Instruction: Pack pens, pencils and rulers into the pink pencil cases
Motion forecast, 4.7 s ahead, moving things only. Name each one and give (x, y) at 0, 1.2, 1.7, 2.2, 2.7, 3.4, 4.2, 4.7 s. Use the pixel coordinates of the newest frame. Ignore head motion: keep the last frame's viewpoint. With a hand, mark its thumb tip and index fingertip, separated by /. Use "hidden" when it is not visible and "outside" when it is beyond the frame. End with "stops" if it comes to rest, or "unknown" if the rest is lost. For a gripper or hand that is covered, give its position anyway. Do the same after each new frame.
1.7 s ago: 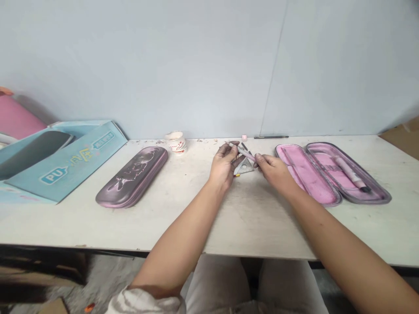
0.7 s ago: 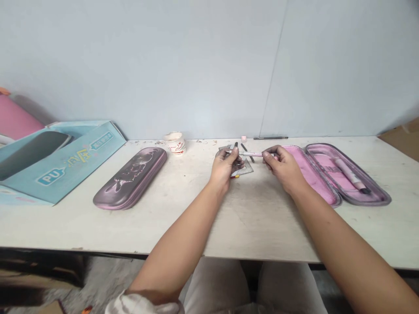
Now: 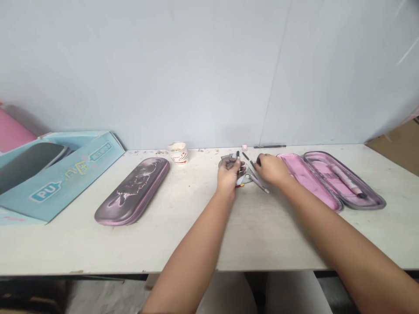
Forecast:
white and pink pen: (257, 181) hidden hidden (275, 159) (274, 170) stops
pale pink pen with dark tip: (249, 161) (254, 166) (250, 162) (251, 161) (270, 173) stops
left hand: (241, 160)/(236, 161) (258, 171)/(257, 167) (253, 169)/(251, 162) (249, 166)/(249, 161) (259, 177)/(261, 172) (255, 176)/(260, 167) stops
right hand: (257, 165)/(259, 163) (262, 162)/(261, 155) (254, 170)/(255, 151) (281, 162)/(278, 160) (285, 166)/(279, 166) (286, 168)/(280, 168) (285, 170)/(280, 170) (283, 168)/(285, 179)

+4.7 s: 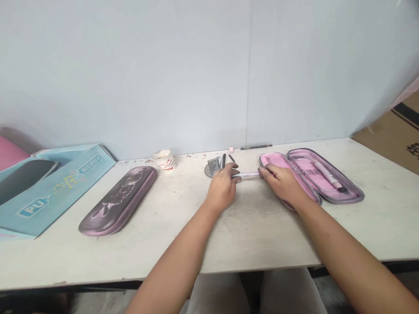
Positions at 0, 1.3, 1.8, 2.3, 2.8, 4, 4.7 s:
white and pink pen: (249, 174) (278, 160) (263, 174) (291, 151) (316, 165) (318, 174) (318, 174)
pale pink pen with dark tip: (247, 177) (254, 179) (259, 191) (303, 156) (326, 169) (325, 172) hidden
left hand: (236, 178)/(239, 168) (253, 186)/(250, 186) (260, 185)/(263, 197) (293, 165)/(294, 164) (333, 183)/(325, 174) (231, 169)/(233, 154) (324, 186)/(325, 170)
right hand: (260, 170)/(265, 181) (285, 151)/(285, 150) (269, 164)/(261, 164) (297, 155)/(291, 158) (329, 165)/(332, 169) (239, 158)/(242, 158) (328, 174)/(330, 174)

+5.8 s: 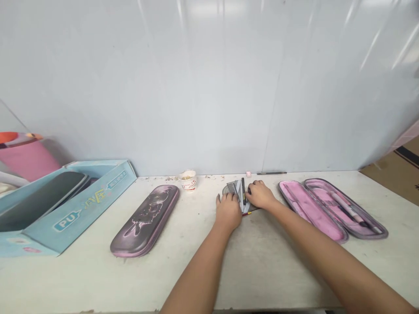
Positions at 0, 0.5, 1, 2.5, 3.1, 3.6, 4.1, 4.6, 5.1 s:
short black pencil: hidden hidden (262, 202) (282, 184) (266, 201) (274, 211) (267, 208) stops
small pink pencil sharpener: (249, 174) (249, 174) (249, 174) (260, 176) (261, 200) (267, 208) (260, 206) stops
left hand: (238, 204)/(238, 197) (239, 199)/(240, 193) (258, 199)/(256, 208) (263, 173)/(262, 177) (264, 195)/(264, 198) (271, 214)/(271, 211) (269, 208)/(266, 208) (264, 205)/(263, 207) (266, 205)/(264, 207)
right hand: (247, 193)/(249, 191) (248, 190)/(251, 190) (264, 204)/(260, 204) (283, 188)/(280, 188) (269, 204)/(265, 202) (272, 208)/(277, 220) (270, 210)/(273, 219) (268, 209)/(269, 215) (269, 210)/(270, 216)

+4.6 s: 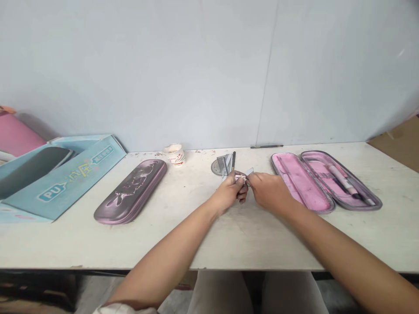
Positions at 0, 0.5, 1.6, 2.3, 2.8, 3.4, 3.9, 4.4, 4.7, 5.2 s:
short black pencil: (247, 179) (250, 179) (251, 183) (254, 171) (252, 171) (254, 169) (331, 170) hidden hidden hidden
small pink pencil sharpener: (240, 178) (243, 177) (244, 180) (234, 171) (235, 172) (235, 169) (304, 174) (251, 172) (174, 167) (154, 147)
left hand: (246, 179)/(245, 181) (248, 179)/(246, 181) (249, 183)/(248, 182) (241, 169)/(238, 169) (241, 170)/(240, 170) (243, 169)/(241, 168) (316, 178)/(308, 175) (261, 175)/(255, 173) (181, 169)/(180, 168) (151, 155)/(155, 149)
right hand: (251, 183)/(252, 189) (251, 184)/(253, 190) (250, 180)/(254, 193) (258, 174)/(253, 166) (257, 176)/(248, 164) (256, 175)/(249, 163) (325, 169)/(325, 172) (285, 168)/(284, 168) (207, 163)/(208, 161) (183, 168)/(180, 166)

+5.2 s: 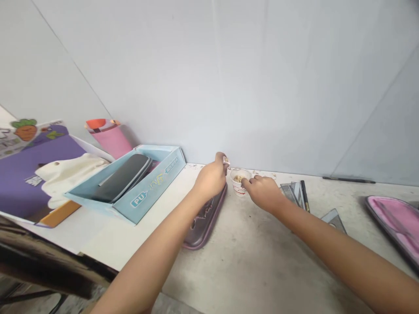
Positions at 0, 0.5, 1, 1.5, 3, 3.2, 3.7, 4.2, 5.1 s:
small pink pencil sharpener: (227, 162) (232, 165) (302, 170) outside outside stops
red pencil with yellow end: (311, 223) (311, 223) (311, 223) (311, 223) (378, 228) outside outside outside outside
black pen with gold accent: (305, 195) (305, 195) (305, 195) (305, 195) (305, 195) (305, 195) (305, 195) (305, 195) (395, 223)
left hand: (227, 171)/(229, 166) (234, 172)/(236, 167) (310, 177)/(311, 168) outside (363, 217)/(354, 221) outside outside (313, 207)/(308, 199) (380, 228)/(356, 220)
right hand: (252, 188)/(246, 184) (255, 184)/(250, 180) (308, 178)/(304, 171) outside (395, 238)/(388, 232) outside outside (327, 197)/(326, 194) outside/(403, 222)

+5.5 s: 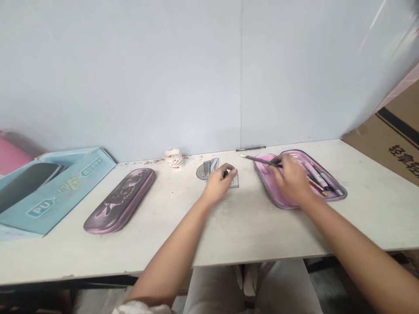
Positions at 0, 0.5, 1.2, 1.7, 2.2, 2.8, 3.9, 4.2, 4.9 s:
black pen with gold accent: (261, 160) (243, 173) (246, 178) (300, 160) (304, 169) (309, 181) stops
slim black pen: (251, 148) (251, 148) (251, 148) (251, 148) (251, 148) (251, 148) (274, 128) (301, 163) (314, 178)
left hand: (236, 171)/(235, 174) (236, 182)/(238, 180) (227, 187)/(236, 183) (275, 180)/(278, 168) (292, 184)/(290, 176) (218, 183)/(219, 176) (272, 143)/(271, 148) (304, 176)/(299, 177) (204, 173)/(206, 169)
right hand: (272, 167)/(270, 163) (261, 177)/(255, 173) (262, 178)/(254, 178) (305, 169)/(300, 164) (306, 173)/(303, 171) (234, 171)/(236, 171) (274, 128)/(271, 123) (299, 160)/(296, 154) (224, 175)/(225, 175)

